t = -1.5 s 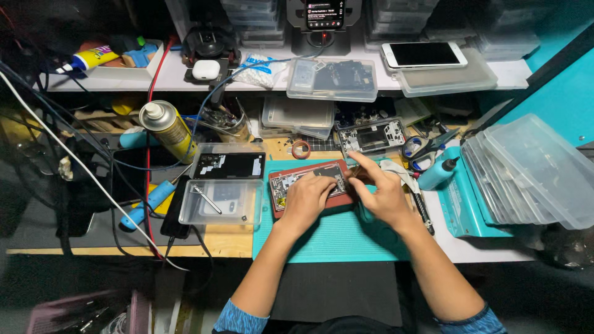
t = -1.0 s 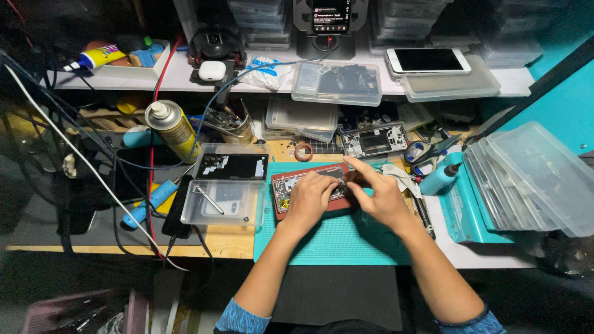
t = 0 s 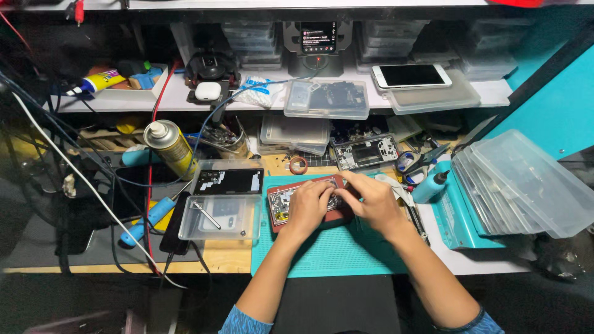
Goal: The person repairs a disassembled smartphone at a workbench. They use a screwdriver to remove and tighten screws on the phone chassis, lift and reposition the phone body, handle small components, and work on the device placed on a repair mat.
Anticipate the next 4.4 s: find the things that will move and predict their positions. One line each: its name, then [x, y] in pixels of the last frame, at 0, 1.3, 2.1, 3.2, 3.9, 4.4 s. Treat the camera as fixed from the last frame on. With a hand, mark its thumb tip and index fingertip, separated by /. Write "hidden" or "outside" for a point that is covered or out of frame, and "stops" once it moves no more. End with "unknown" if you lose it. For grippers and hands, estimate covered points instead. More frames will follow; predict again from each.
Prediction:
gold precision screwdriver: [342, 184] [341, 180] [345, 179] [350, 161] [361, 167] [360, 169]
opened smartphone chassis: [306, 201] [306, 196] [309, 191] [318, 197] stops
left hand: [338, 180]/[338, 178] [336, 173]/[337, 173] [341, 171]/[342, 166] [321, 170]/[319, 165] [337, 178]/[338, 171] [338, 179]/[346, 168]
right hand: [339, 193]/[339, 170] [342, 190]/[338, 163] [348, 187]/[344, 160] [349, 166]/[351, 150] [359, 173]/[362, 158] [358, 175]/[359, 161]

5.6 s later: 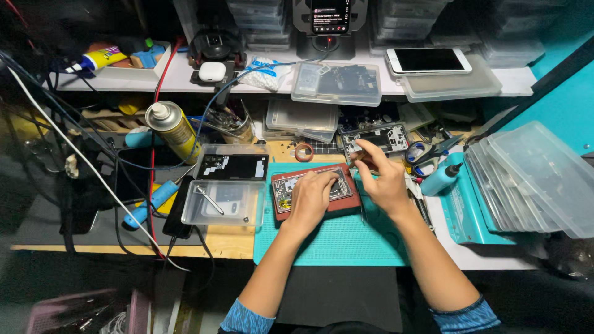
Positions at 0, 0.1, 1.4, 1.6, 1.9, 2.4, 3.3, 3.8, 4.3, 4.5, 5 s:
gold precision screwdriver: [357, 158] [355, 152] [333, 147] [333, 148] [334, 146] [337, 147] [337, 138] [337, 142] [366, 149] [370, 151] [375, 150]
opened smartphone chassis: [313, 189] [312, 186] [302, 187] [302, 189] [302, 188] [305, 187] [303, 177] [311, 185] stops
left hand: [340, 173]/[342, 168] [339, 170]/[341, 166] [328, 153]/[329, 155] [326, 155]/[328, 157] [328, 156]/[328, 157] [331, 154]/[332, 155] [327, 147]/[331, 144] [316, 144]/[319, 134] [333, 158]/[326, 141] [336, 162]/[327, 144] [340, 163]/[333, 146]
right hand: [357, 160]/[358, 137] [354, 155]/[354, 131] [333, 152]/[328, 119] [329, 151]/[330, 120] [330, 151]/[330, 120] [331, 150]/[331, 118] [334, 144]/[330, 117] [338, 146]/[340, 112] [364, 153]/[386, 112] [368, 158]/[391, 115] [371, 157]/[394, 115]

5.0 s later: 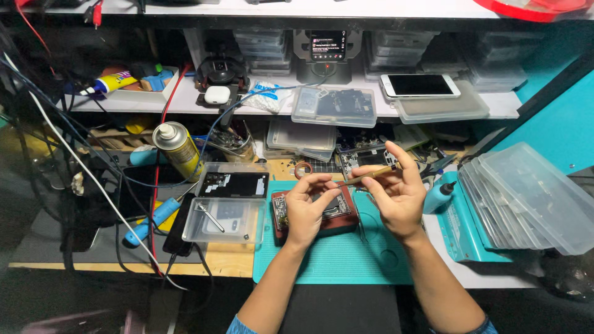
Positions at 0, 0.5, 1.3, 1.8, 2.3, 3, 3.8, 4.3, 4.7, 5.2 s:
gold precision screwdriver: [371, 174] [375, 176] [366, 180] [360, 192] [356, 195] [350, 195] [349, 193] [355, 188] [357, 182] [350, 165]
left hand: [340, 186]/[333, 170] [344, 187]/[338, 174] [344, 192]/[337, 177] [346, 201]/[334, 177] [350, 203]/[336, 175] [349, 205]/[336, 178] [349, 203]/[337, 178] [354, 205]/[342, 179] [352, 194]/[342, 170] [348, 177]/[338, 155]
right hand: [367, 181]/[388, 143] [369, 181]/[393, 145] [361, 188]/[376, 155] [358, 199]/[361, 169] [354, 202]/[354, 173] [351, 203]/[345, 174] [350, 204]/[345, 177] [355, 201]/[353, 172] [358, 192]/[354, 166] [354, 177]/[349, 149]

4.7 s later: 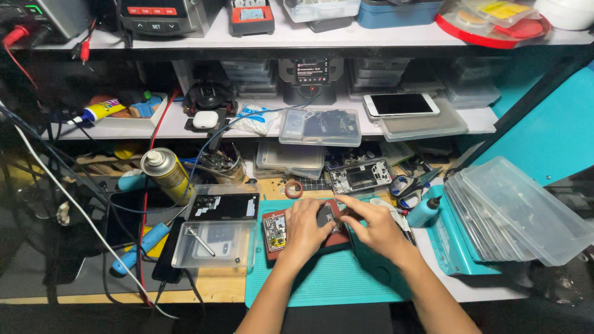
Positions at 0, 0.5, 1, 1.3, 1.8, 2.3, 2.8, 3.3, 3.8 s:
gold precision screwdriver: [343, 210] [335, 193] [335, 168] [263, 188] [195, 184] [207, 168] [227, 169] [244, 167] [254, 158]
opened smartphone chassis: [303, 225] [302, 220] [309, 211] stops
slim silver tool: [200, 242] [200, 242] [200, 242] [200, 242] [200, 242] [200, 242] [204, 222] [206, 218] [208, 214]
left hand: [339, 221]/[327, 197] [334, 204]/[324, 182] [302, 184]/[289, 167] [212, 183]/[205, 174] [130, 187]/[130, 179] [155, 191]/[147, 181] [188, 203]/[172, 196] [177, 209]/[171, 198] [194, 205]/[179, 190]
right hand: [344, 219]/[339, 194] [340, 204]/[333, 178] [332, 177]/[332, 153] [257, 199]/[255, 191] [189, 192]/[185, 186] [203, 174]/[203, 169] [224, 176]/[223, 172] [238, 175]/[237, 169] [253, 159]/[250, 166]

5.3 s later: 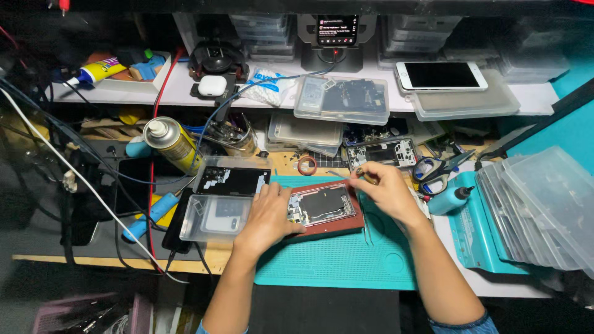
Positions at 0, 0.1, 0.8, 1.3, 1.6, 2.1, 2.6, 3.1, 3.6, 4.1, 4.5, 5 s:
gold precision screwdriver: [355, 173] [353, 175] [354, 177] [334, 179] [335, 181] [337, 181] [336, 183] [336, 186] [337, 189] [337, 187] [336, 187] [343, 184]
left hand: [302, 231]/[290, 193] [301, 232]/[290, 196] [305, 218]/[303, 175] [294, 196]/[294, 172] [291, 192]/[294, 170] [291, 190]/[294, 172] [292, 187]/[294, 171] [291, 186]/[294, 172] [292, 186]/[295, 172] stops
right hand: [354, 182]/[356, 179] [349, 184]/[350, 180] [344, 185]/[346, 181] [329, 187]/[327, 181] [330, 187]/[328, 181] [331, 187]/[329, 181] [330, 189]/[329, 183] [330, 190]/[329, 185] [332, 191]/[330, 187] [332, 189]/[331, 185] [331, 189]/[330, 185] [337, 189]/[333, 185]

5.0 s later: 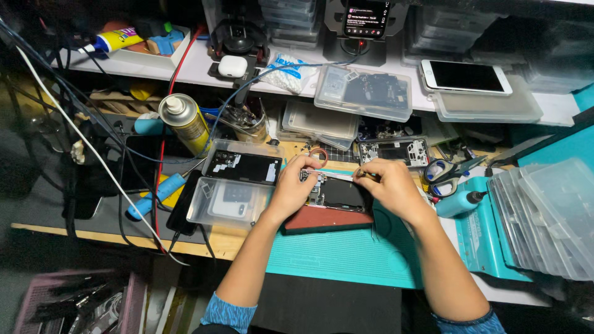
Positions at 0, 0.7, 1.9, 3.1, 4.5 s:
gold precision screwdriver: [367, 174] [363, 172] [392, 176] [380, 180] [398, 189]
opened smartphone chassis: [333, 192] [332, 191] [338, 191] [340, 195] [349, 197]
left hand: [321, 169]/[323, 159] [324, 168]/[322, 158] [331, 172]/[322, 161] [342, 182]/[337, 179] [346, 185]/[342, 182]
right hand: [360, 180]/[357, 175] [353, 178]/[358, 174] [379, 181]/[375, 178] [363, 187]/[366, 185] [386, 193]/[382, 183]

